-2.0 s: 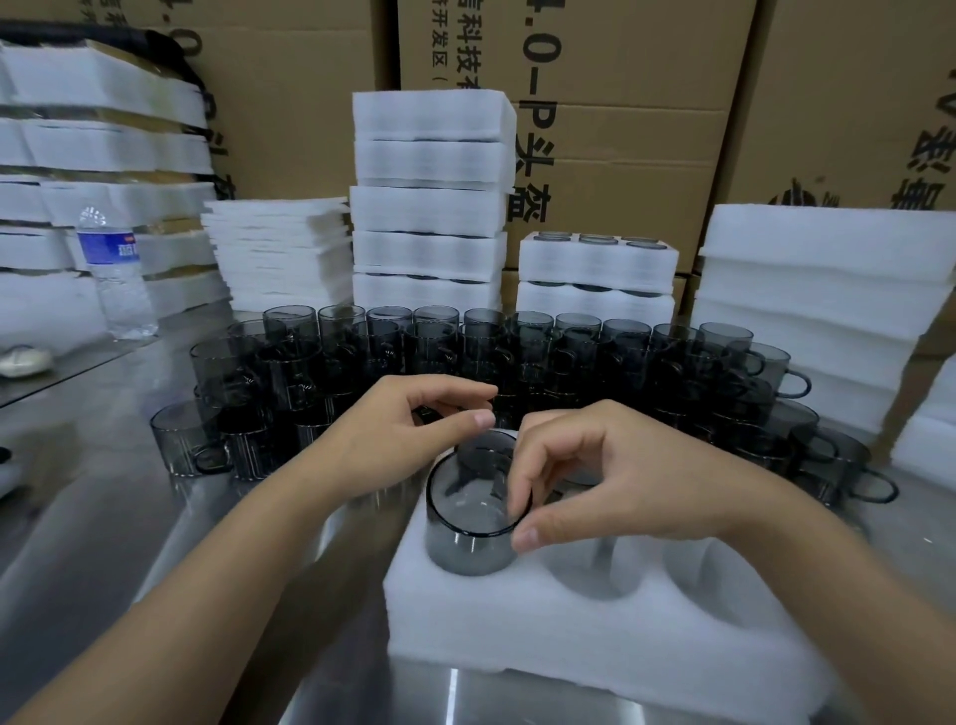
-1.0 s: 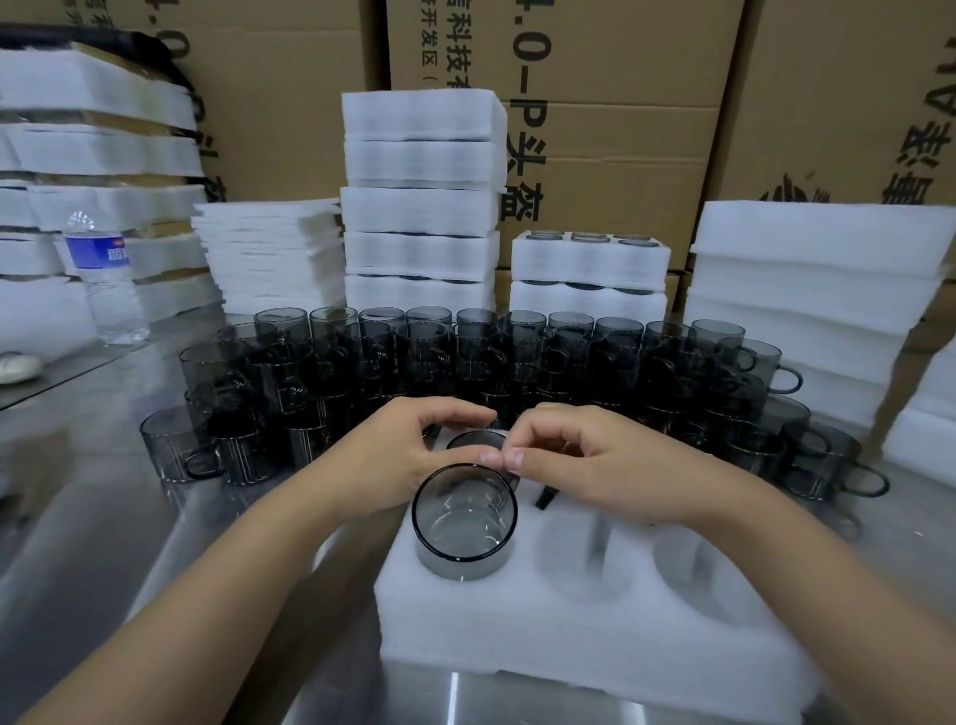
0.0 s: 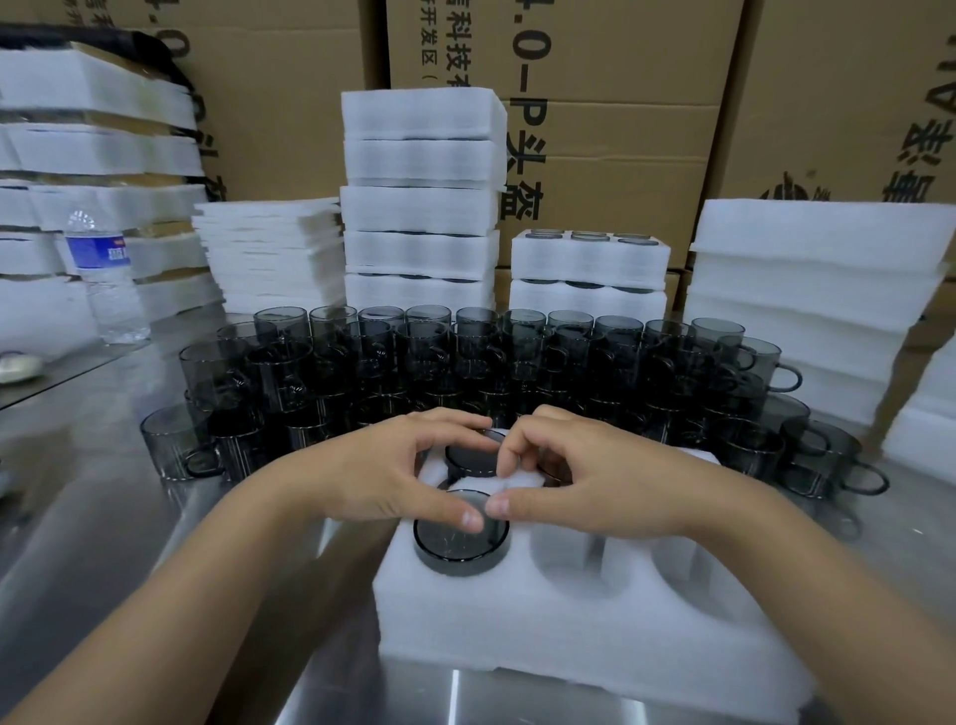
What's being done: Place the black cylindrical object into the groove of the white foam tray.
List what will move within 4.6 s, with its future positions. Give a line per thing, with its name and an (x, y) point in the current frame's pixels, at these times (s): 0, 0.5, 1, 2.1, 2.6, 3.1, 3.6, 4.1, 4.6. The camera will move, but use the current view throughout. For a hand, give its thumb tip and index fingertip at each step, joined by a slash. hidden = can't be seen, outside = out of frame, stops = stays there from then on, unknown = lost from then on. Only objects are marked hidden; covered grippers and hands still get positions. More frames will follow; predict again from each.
smoky black glass cup: hidden hidden hidden (702, 366) (617, 302) (516, 369) (505, 368) (501, 376) (496, 383)
left hand: (487, 526)/(525, 453) (488, 537)/(522, 454) (498, 524)/(520, 462) (505, 495)/(519, 466) (502, 488)/(517, 458) (497, 383)/(494, 363) (474, 384)/(468, 344) (475, 410)/(480, 342) (515, 435)/(487, 361)
right hand: (479, 507)/(494, 484) (478, 521)/(489, 479) (494, 455)/(511, 457) (703, 370)/(703, 359) (617, 318)/(621, 306) (534, 402)/(532, 391) (527, 406)/(513, 363) (531, 406)/(539, 353) (530, 415)/(513, 348)

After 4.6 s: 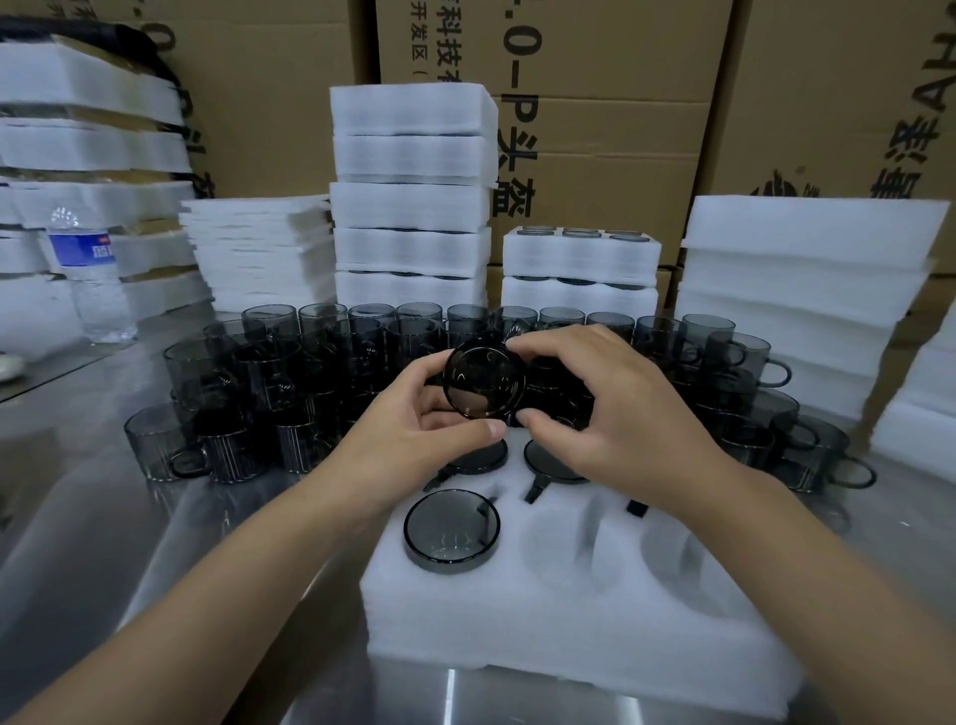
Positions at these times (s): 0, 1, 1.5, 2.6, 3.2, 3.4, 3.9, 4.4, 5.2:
smoky black glass cup: (485, 380) (541, 404) (574, 484) (571, 527) (574, 531) (574, 535) (573, 543) stops
left hand: (505, 432)/(477, 357) (525, 476)/(484, 339) (507, 435)/(508, 360) (536, 492)/(546, 410) (537, 510)/(552, 428) (538, 518)/(557, 433) (539, 545)/(559, 445) (539, 549)/(564, 465) (387, 426)/(389, 404)
right hand: (520, 411)/(502, 344) (500, 423)/(524, 365) (549, 509)/(553, 451) (567, 647)/(575, 500) (575, 472)/(555, 425) (581, 486)/(548, 411) (570, 508)/(545, 436) (575, 524)/(542, 433) (590, 551)/(538, 423)

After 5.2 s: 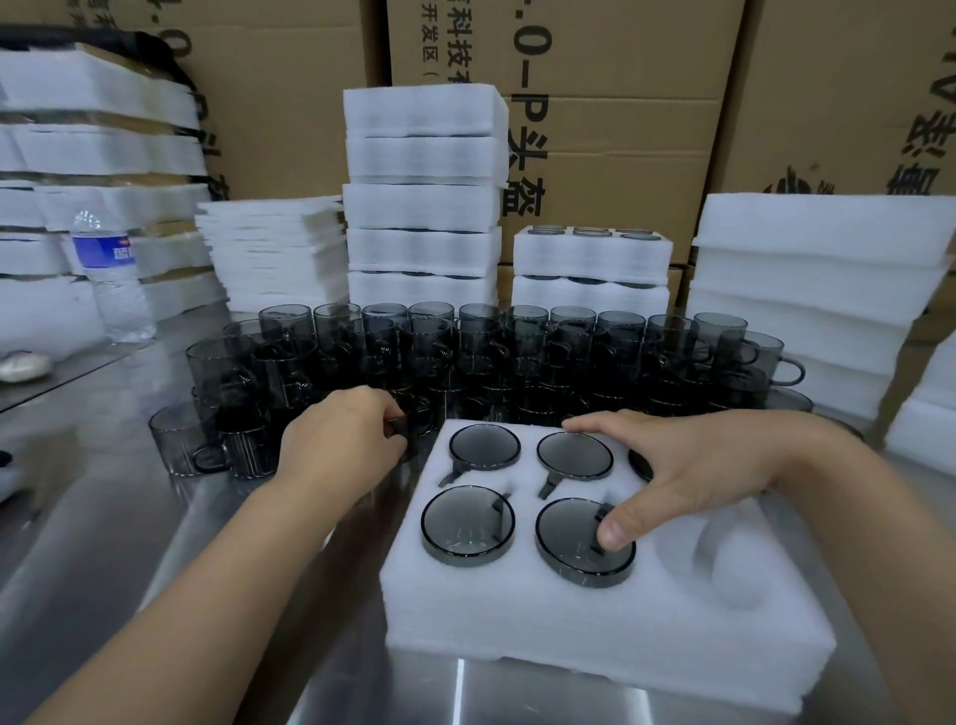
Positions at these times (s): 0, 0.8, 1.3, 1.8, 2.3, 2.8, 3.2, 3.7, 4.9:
white foam tray: (597, 565) (562, 544) (543, 532) (533, 529) stops
smoky black glass cup: (586, 540) (529, 509) stops
smoky black glass cup: (403, 420) (413, 408) (438, 364) (479, 367) (492, 373) (512, 382) (521, 399) (516, 403) (500, 414)
left hand: (402, 424)/(403, 402) (426, 379)/(430, 375) (445, 381)/(452, 364) (469, 395)/(473, 381) (490, 413)/(489, 401) (491, 420)/(506, 392) (499, 432)/(512, 351) (511, 458)/(518, 339) (520, 474)/(519, 373)

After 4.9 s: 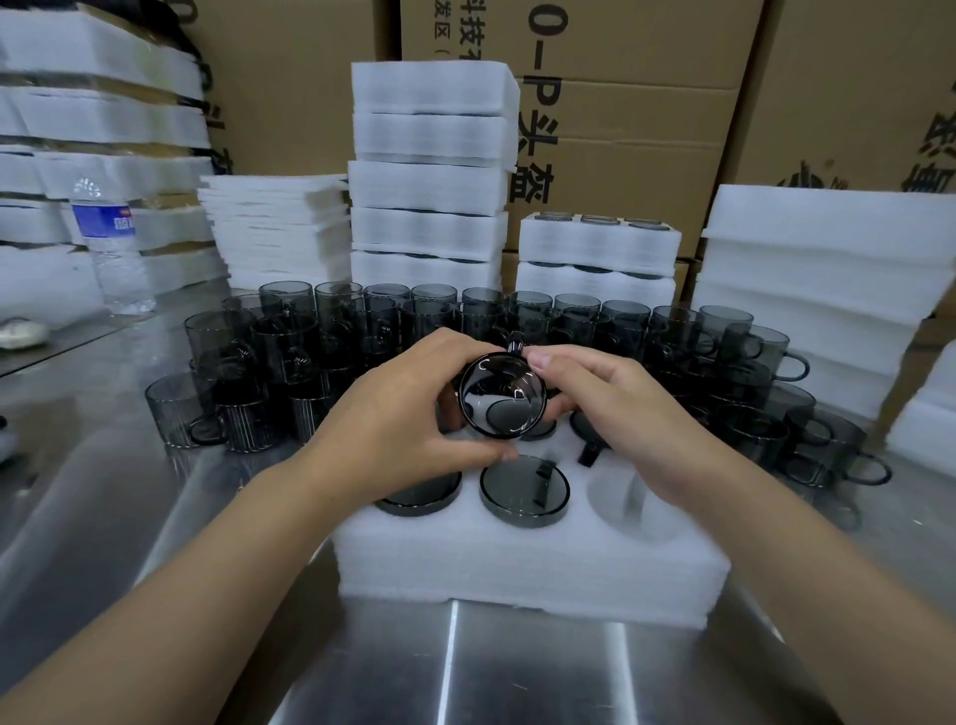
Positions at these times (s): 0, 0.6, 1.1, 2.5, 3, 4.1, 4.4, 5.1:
smoky black glass cup: (500, 395) (579, 401) (662, 457) (652, 484) (651, 487) (638, 502) stops
left hand: (518, 456)/(521, 354) (523, 455)/(511, 324) (508, 431)/(520, 358) (509, 426)/(522, 379) (511, 426)/(523, 388) (511, 422)/(519, 394) (508, 425)/(520, 401) (513, 426)/(516, 416)
right hand: (526, 352)/(504, 356) (585, 358)/(564, 338) (665, 401)/(633, 398) (630, 419)/(642, 436) (623, 417)/(642, 443) (583, 459)/(579, 432) (582, 460)/(582, 436) (603, 528)/(577, 442)

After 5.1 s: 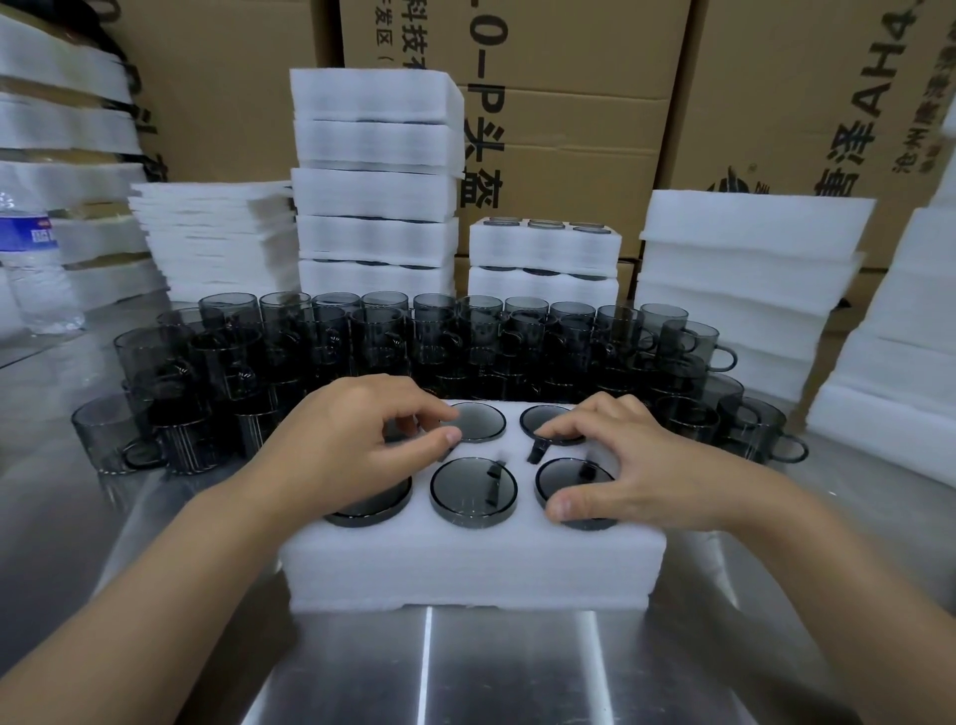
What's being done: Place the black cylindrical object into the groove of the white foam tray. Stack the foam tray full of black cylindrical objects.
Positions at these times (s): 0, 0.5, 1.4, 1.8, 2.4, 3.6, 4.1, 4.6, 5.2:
white foam tray: (474, 508) (474, 508) (474, 508) (473, 508) (505, 494) (547, 190) (549, 202) stops
white foam tray: (757, 224) (757, 224) (757, 224) (757, 224) (757, 224) (757, 224) (761, 215) (709, 148) (482, 518)
left hand: (459, 429)/(465, 419) (451, 444)/(458, 418) (462, 466)/(466, 428) (445, 429)/(408, 440) unknown
right hand: (546, 522)/(524, 442) (541, 474)/(539, 456) (507, 498)/(481, 487) (525, 601)/(471, 468) (678, 572)/(544, 474) (595, 198)/(564, 163) (699, 201)/(722, 167) (675, 170)/(685, 153) (485, 597)/(498, 616)

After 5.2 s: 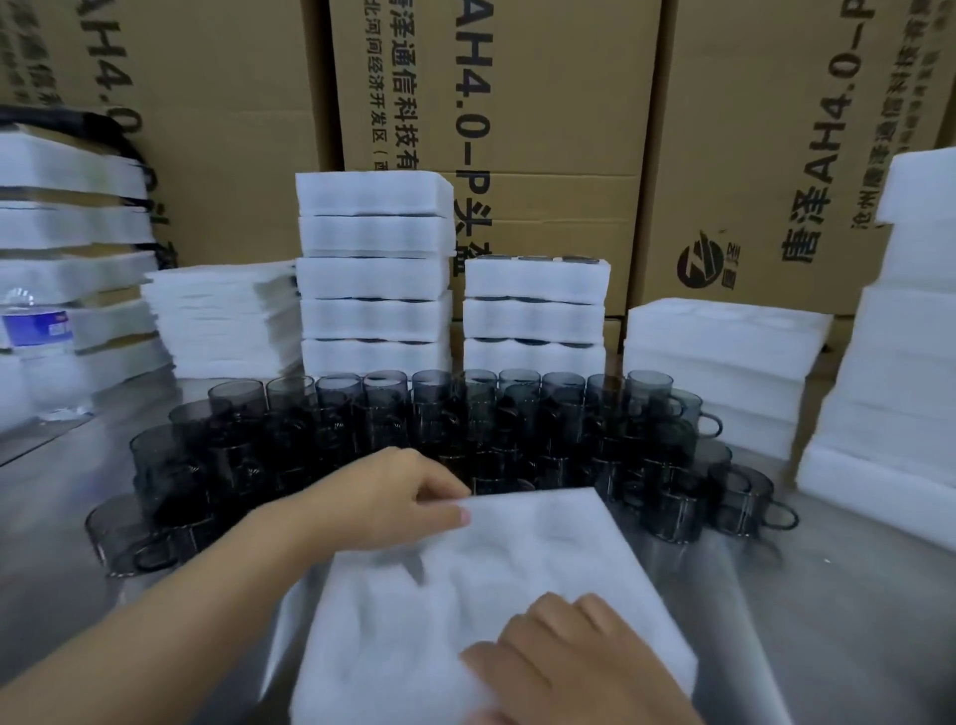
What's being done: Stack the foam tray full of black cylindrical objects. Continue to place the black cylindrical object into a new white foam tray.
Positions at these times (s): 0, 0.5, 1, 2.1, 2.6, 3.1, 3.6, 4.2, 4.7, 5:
white foam tray: (485, 620) (493, 624) (481, 606) (481, 606) (481, 606) (481, 606) (481, 606) (481, 606) (517, 608) (519, 608)
smoky black glass cup: hidden hidden (472, 475) (434, 437) (431, 437) (426, 430) (437, 412) (416, 434) (417, 492) (420, 494)
left hand: (471, 509)/(482, 511) (469, 503)/(475, 501) (446, 481)/(469, 501) (413, 445)/(409, 406) (417, 463)/(408, 406) (431, 458)/(410, 399) (410, 418)/(415, 395) (388, 393)/(410, 415) (412, 432)/(429, 454) (409, 434)/(433, 462)
right hand: (492, 704)/(506, 721) (481, 433)/(477, 451) (472, 471)/(481, 490) (439, 468)/(440, 447) (441, 468)/(441, 407) (449, 455)/(447, 399) (445, 449)/(453, 376) (426, 462)/(436, 411) (495, 508)/(461, 502) (501, 501)/(462, 501)

